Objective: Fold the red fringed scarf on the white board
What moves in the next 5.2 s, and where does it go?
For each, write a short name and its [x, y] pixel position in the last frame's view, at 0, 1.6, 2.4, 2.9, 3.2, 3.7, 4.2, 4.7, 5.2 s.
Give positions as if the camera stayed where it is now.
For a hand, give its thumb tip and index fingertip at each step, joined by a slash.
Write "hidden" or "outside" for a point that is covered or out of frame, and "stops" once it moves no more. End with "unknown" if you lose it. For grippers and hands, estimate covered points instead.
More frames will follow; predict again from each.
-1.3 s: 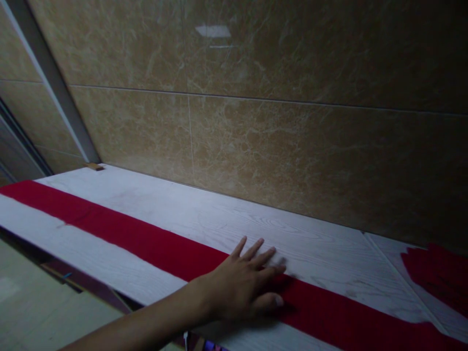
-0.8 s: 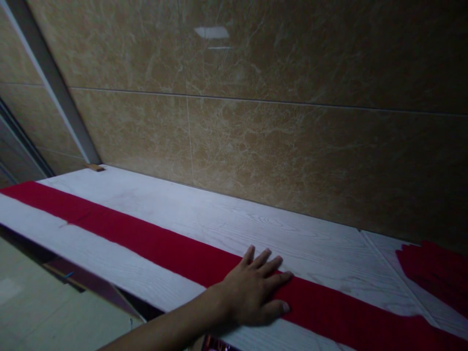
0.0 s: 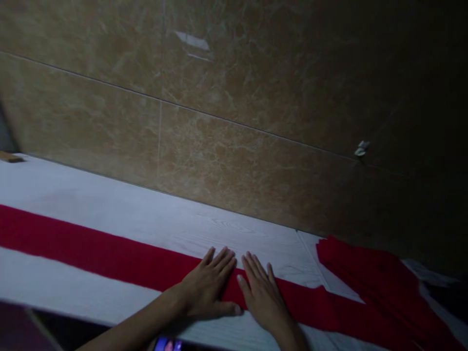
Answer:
long red fringed scarf: [157, 268] [199, 279] [221, 282] [219, 277] [212, 275] stops
right hand: [240, 275]/[242, 255] [232, 285]/[237, 262] [374, 335]/[353, 313] [359, 312]/[337, 298] [355, 316]/[332, 304] [366, 320]/[339, 300] [377, 333]/[347, 312] [368, 340]/[341, 316] [367, 349]/[342, 329]

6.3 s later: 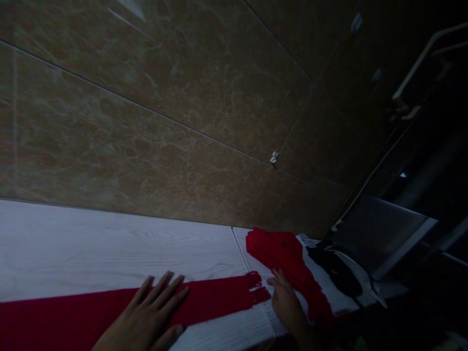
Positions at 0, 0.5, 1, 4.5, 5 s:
long red fringed scarf: [113, 309] [115, 308] [111, 309] outside outside
left hand: [178, 329]/[191, 291] [178, 328]/[190, 290] [179, 328]/[190, 289] outside outside
right hand: [276, 296]/[262, 284] [269, 293]/[254, 281] [264, 291]/[248, 277] unknown

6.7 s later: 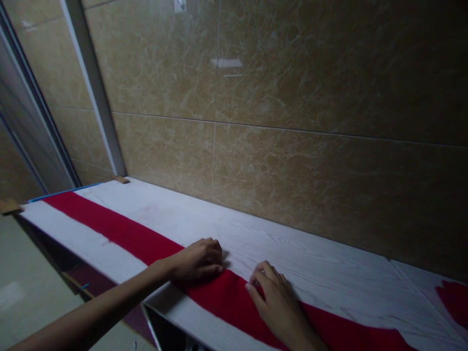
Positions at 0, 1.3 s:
long red fringed scarf: [219, 291] [229, 287]
left hand: [226, 268]/[219, 272] [218, 304]/[233, 266]
right hand: [251, 281]/[249, 287] [245, 308]/[247, 274]

